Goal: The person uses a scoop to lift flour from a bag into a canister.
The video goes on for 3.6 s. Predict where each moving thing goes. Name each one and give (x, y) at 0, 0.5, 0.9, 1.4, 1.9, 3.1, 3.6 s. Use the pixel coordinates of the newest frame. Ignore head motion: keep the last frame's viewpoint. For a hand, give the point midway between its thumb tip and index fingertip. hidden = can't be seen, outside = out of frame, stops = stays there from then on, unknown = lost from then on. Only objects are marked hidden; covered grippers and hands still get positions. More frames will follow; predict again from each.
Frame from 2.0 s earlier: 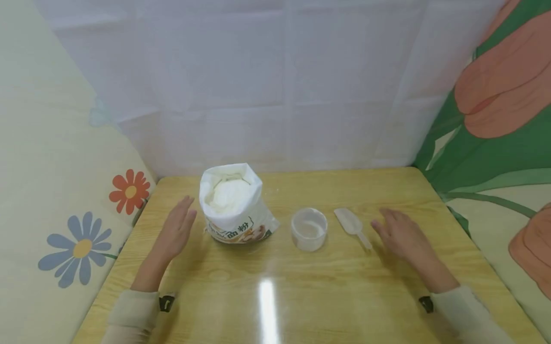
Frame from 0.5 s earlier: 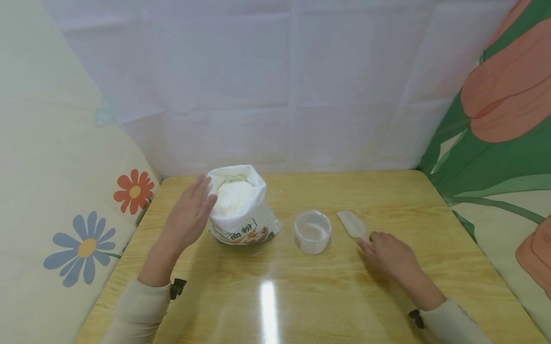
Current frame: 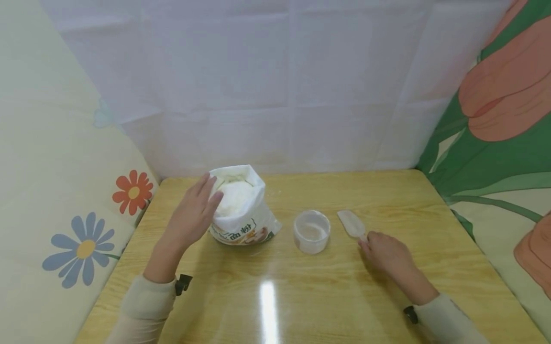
translucent plastic scoop: (354, 226) (354, 226) (356, 223) (359, 218) (357, 206) (316, 173) (281, 172)
right hand: (371, 249) (374, 245) (379, 240) (387, 230) (388, 217) (347, 174) (306, 168)

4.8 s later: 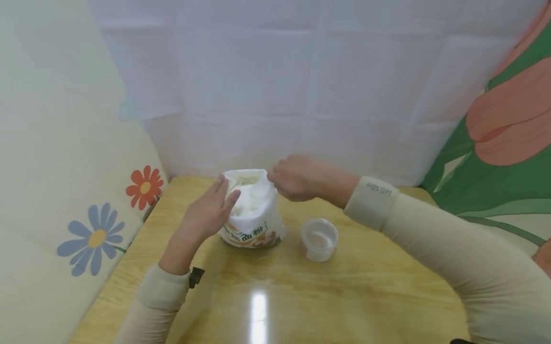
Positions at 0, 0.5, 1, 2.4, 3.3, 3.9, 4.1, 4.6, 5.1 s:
translucent plastic scoop: (263, 188) (253, 193) (249, 195) (265, 180) (276, 178) (298, 175) (307, 175) (325, 185) (336, 203)
right hand: (278, 187) (268, 194) (264, 195) (285, 184) (300, 182) (323, 180) (332, 182) (351, 193) (360, 211)

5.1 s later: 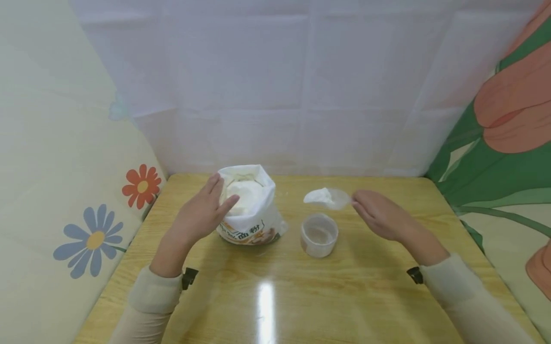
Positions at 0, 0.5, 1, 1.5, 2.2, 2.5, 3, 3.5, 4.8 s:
translucent plastic scoop: (333, 199) (339, 213) (341, 218) (341, 220) (338, 224) (337, 224) (335, 223) stops
right hand: (358, 207) (363, 221) (366, 226) (367, 226) (362, 225) (360, 224) (358, 223) (357, 221) (354, 218)

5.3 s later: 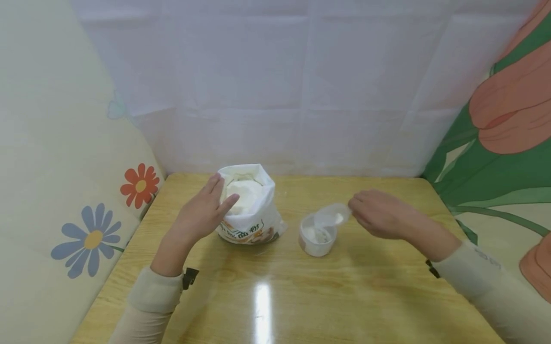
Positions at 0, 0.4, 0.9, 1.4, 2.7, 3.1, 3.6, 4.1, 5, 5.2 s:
translucent plastic scoop: (335, 214) (336, 212) (327, 193) (310, 180) (276, 175) (268, 178) (257, 180) stops
right hand: (359, 216) (360, 214) (353, 195) (335, 181) (298, 173) (287, 174) (273, 177) (265, 181) (273, 181) (274, 180)

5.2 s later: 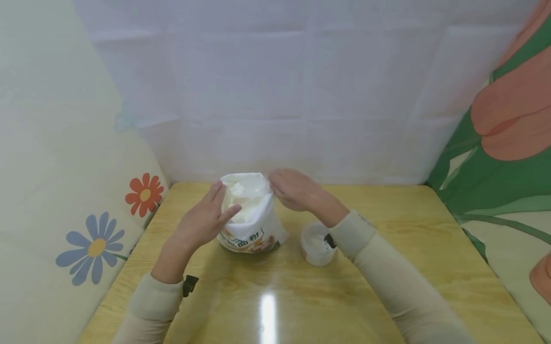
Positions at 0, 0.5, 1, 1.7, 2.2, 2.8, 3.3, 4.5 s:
translucent plastic scoop: (253, 187) (256, 185) (261, 182) (275, 177) (286, 178) (306, 181) (318, 189) (338, 218)
right hand: (273, 187) (277, 187) (283, 185) (295, 181) (309, 183) (329, 186) (343, 194) (361, 224)

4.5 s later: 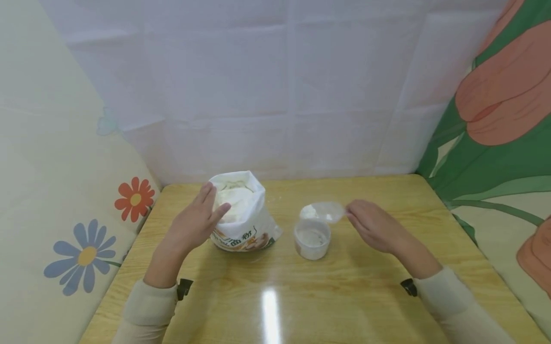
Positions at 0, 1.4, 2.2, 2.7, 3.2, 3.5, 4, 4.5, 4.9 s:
translucent plastic scoop: (327, 212) (332, 228) (329, 222) (328, 213) (316, 189) (306, 183) (289, 178) (264, 188) (257, 187)
right hand: (351, 217) (354, 226) (352, 221) (353, 212) (341, 188) (331, 181) (313, 178) (289, 187) (281, 183)

